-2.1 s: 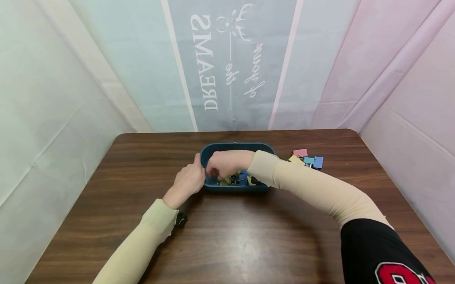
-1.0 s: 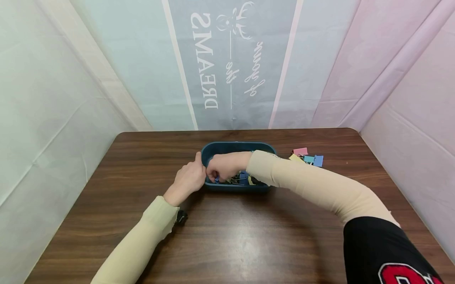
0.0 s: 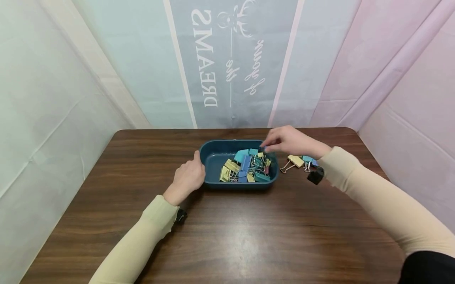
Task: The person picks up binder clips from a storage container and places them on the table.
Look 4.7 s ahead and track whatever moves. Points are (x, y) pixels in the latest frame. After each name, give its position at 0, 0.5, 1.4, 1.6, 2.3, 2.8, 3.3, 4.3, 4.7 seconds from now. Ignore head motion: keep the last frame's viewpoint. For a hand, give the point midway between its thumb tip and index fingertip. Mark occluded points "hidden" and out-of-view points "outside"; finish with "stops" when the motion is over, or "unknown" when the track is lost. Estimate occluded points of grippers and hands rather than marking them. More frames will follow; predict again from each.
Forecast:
small blue binder clip: (262, 148) (298, 165) (298, 174) stops
large yellow binder clip: (232, 166) (232, 166) (232, 166) (232, 166) (232, 166) (232, 166) (230, 165) (230, 149) (267, 147)
right hand: (267, 151) (300, 164) (296, 158) (286, 150) (235, 141) (225, 158) (228, 166) (233, 145) (270, 142)

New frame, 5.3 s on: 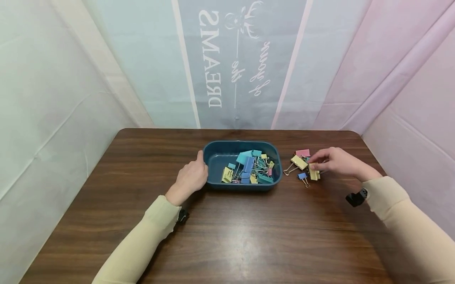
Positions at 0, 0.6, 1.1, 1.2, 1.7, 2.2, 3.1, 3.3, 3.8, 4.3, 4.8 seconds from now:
large yellow binder clip: (227, 175) (227, 175) (227, 175) (227, 175) (227, 175) (227, 175) (226, 177) (225, 176) (222, 175) (218, 162) (225, 146)
right hand: (314, 166) (315, 172) (314, 166) (311, 163) (270, 148) (234, 152) (227, 178) (226, 178) (223, 171) (223, 158) (233, 142)

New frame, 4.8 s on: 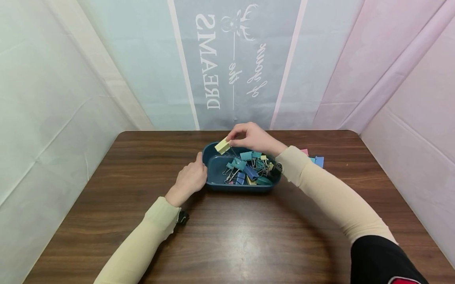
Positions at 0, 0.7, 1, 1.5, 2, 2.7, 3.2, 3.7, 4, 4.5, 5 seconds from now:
large yellow binder clip: (223, 147) (289, 146) (309, 155) (321, 169) stops
right hand: (231, 143) (298, 141) (318, 152) (331, 166) (331, 162) (281, 138) (241, 135) (226, 156) (227, 167) (229, 170) (226, 164)

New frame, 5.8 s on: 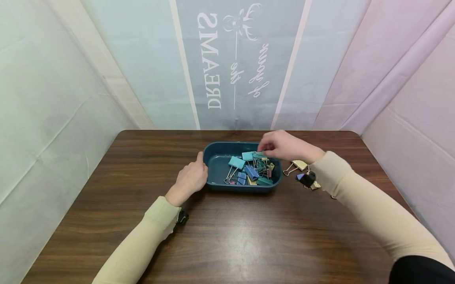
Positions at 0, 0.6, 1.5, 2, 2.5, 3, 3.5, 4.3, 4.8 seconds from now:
small teal binder clip: (266, 153) (313, 164) (314, 169) stops
large teal binder clip: (237, 163) (237, 163) (237, 163) (237, 163) (237, 163) (233, 162) (234, 163) (241, 157) (281, 153)
right hand: (265, 154) (317, 165) (304, 157) (269, 148) (240, 153) (232, 165) (234, 170) (239, 159) (279, 149)

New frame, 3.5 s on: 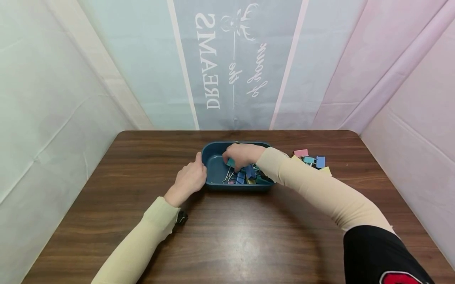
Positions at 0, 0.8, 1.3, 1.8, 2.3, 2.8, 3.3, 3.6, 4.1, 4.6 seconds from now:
large teal binder clip: (232, 163) (239, 157) (279, 152) (318, 160) (321, 164) (327, 166) stops
right hand: (233, 169) (238, 158) (277, 148) (320, 153) (323, 158) (318, 153) (288, 145) (265, 151) (249, 171) (249, 174)

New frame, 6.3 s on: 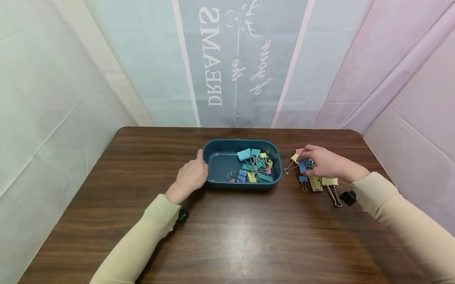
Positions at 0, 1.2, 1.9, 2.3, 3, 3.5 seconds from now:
right hand: (305, 169) (279, 153) stops

